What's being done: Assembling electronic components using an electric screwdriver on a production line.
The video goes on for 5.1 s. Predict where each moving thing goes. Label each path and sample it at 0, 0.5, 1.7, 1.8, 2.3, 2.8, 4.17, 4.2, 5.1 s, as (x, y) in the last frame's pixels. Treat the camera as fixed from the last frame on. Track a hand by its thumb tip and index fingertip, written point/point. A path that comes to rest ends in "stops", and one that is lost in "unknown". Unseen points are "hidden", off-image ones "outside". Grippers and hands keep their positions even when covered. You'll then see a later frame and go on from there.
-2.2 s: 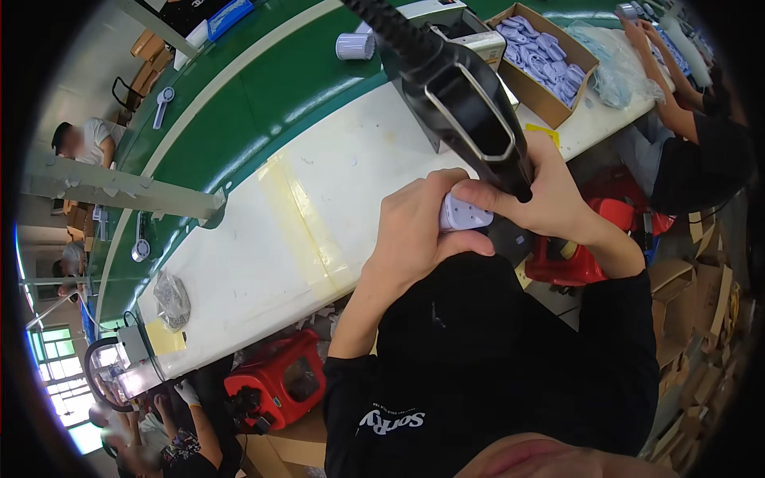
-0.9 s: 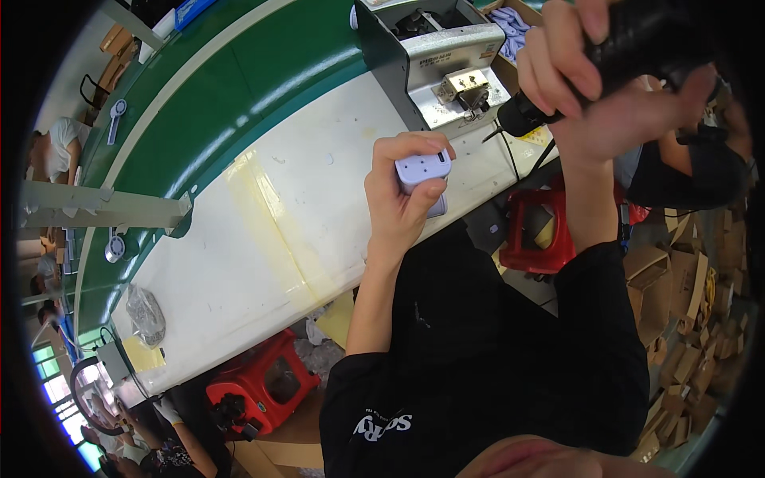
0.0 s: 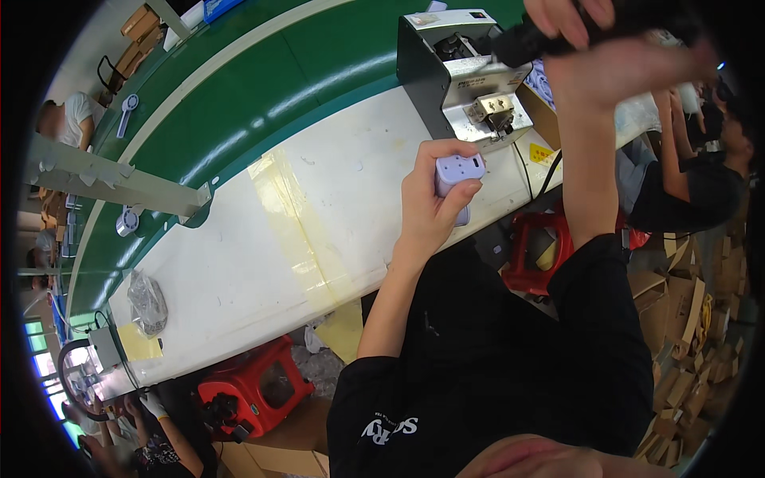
black electric screwdriver: (598, 22) (613, 28) (640, 78) (636, 69) (577, 49) (554, 52) outside outside outside
lavender handheld fan body: (459, 176) (435, 59) (469, 168) (470, 168) (469, 166) (468, 166) (467, 172) (467, 174) (466, 189)
left hand: (479, 182)/(463, 152) (476, 57)/(450, 40) (490, 173)/(470, 142) (491, 172)/(468, 141) (490, 168)/(464, 142) (491, 171)/(468, 141) (483, 182)/(463, 153) (482, 181)/(462, 153) (480, 198)/(461, 164)

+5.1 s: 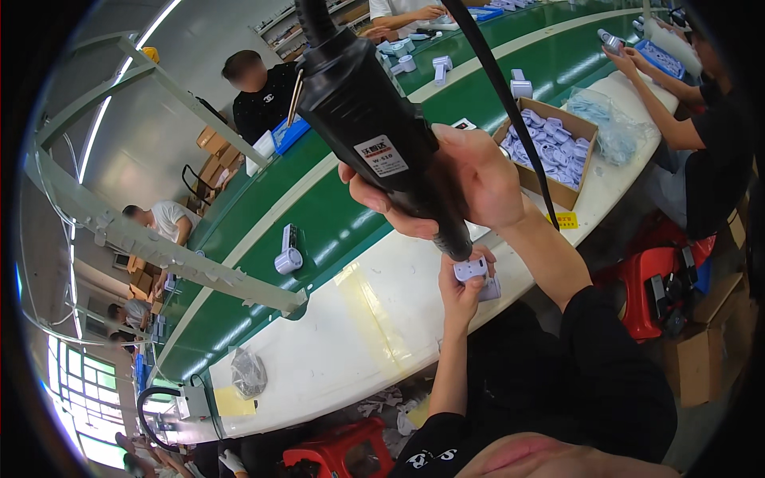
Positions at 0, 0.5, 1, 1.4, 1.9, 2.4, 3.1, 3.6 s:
black electric screwdriver: (382, 143) (436, 134) (419, 159) (422, 160) (423, 163) (433, 165) (505, 150) (501, 155)
right hand: (447, 113)/(340, 166) (500, 93)/(380, 143) (508, 84)/(378, 147) (469, 58)/(368, 139) (442, 51)/(370, 135) (434, 72)/(375, 149) (552, 109)/(478, 118) (511, 131)/(489, 117)

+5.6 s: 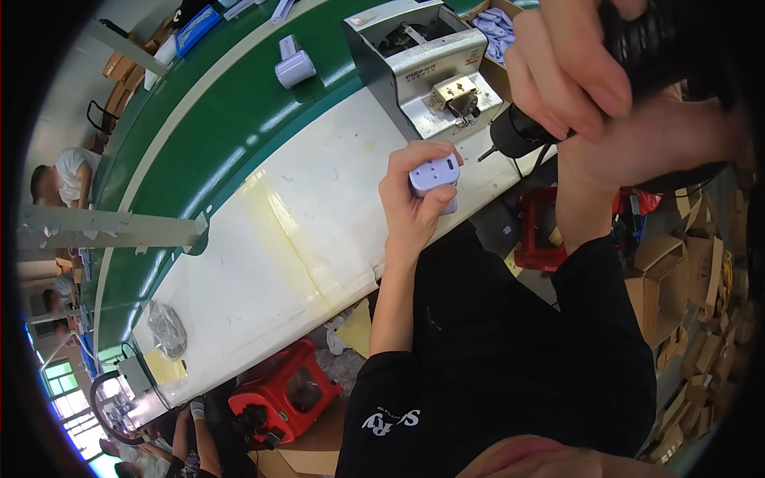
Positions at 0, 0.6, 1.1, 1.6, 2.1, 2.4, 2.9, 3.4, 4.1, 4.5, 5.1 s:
black electric screwdriver: hidden hidden hidden (510, 35) (542, 4) (515, 49) (505, 49) (545, 32) (471, 298) (506, 282) (521, 37)
lavender handheld fan body: (434, 178) (443, 179) (446, 181) (438, 180) (292, 85) (266, 55) (309, 51) stops
lavender handheld fan body: (293, 65) (293, 65) (293, 65) (293, 65) (293, 65) (293, 65) outside outside (428, 193) (441, 203) (428, 172)
left hand: (461, 192)/(435, 148) (473, 189)/(448, 151) (481, 201)/(450, 156) (473, 192)/(443, 155) (334, 111)/(309, 94) (294, 53)/(276, 53) (368, 20)/(349, 25) outside (467, 212)/(426, 144) (472, 226)/(454, 155) (453, 177)/(426, 141)

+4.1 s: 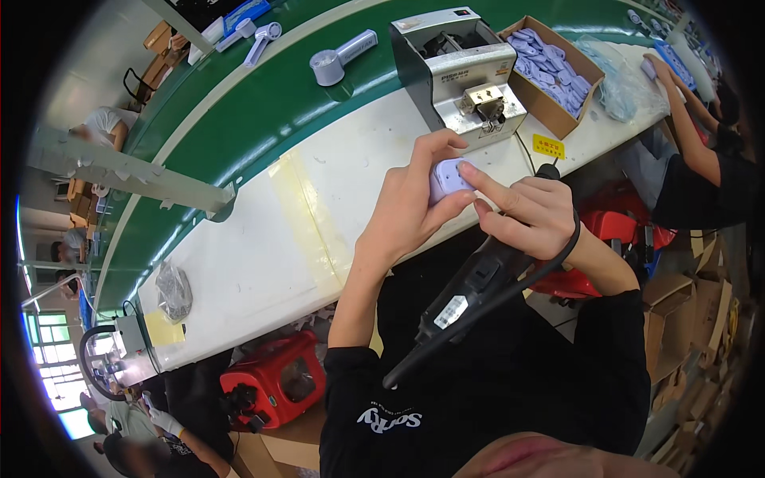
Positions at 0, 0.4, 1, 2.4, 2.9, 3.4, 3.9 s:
black electric screwdriver: (480, 284) (515, 273) (542, 48) hidden hidden (565, 47) (557, 54)
lavender handheld fan body: (451, 180) (460, 198) (450, 170) (475, 160) (474, 164) (461, 162) (457, 162)
left hand: (484, 203)/(453, 135) (488, 218)/(477, 149) (475, 167)/(453, 136) (489, 166)/(462, 138) (496, 176)/(466, 136) (478, 167)/(453, 126) (472, 164)/(451, 133)
right hand: (487, 206)/(502, 210) (499, 212)/(509, 208) (625, 76)/(540, 42) unknown

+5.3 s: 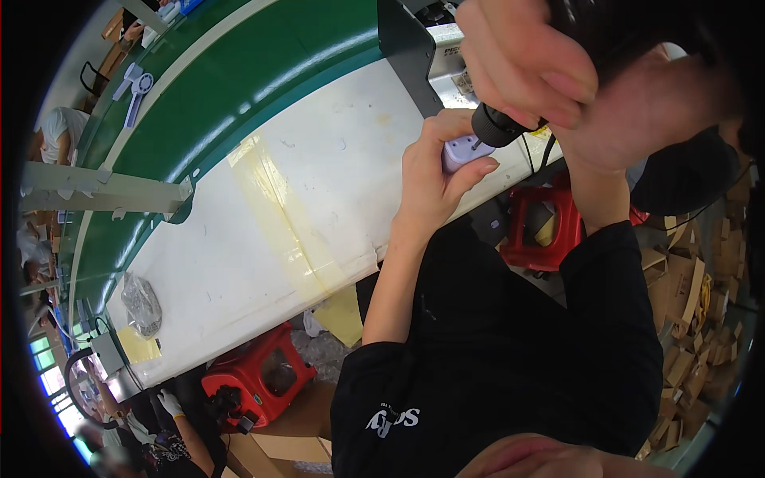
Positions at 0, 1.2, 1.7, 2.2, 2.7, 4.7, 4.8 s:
black electric screwdriver: (592, 42) (566, 44) (623, 40) (658, 83) (658, 85) (486, 175) (486, 175)
lavender handheld fan body: (466, 152) (469, 162) (465, 145) (260, 55) (341, 20) stops
left hand: (499, 162)/(470, 127) (506, 183)/(475, 144) (495, 163)/(464, 127) (298, 40)/(294, 21) (468, 165)/(462, 146) (463, 21)/(485, 6) (489, 82)/(511, 64)

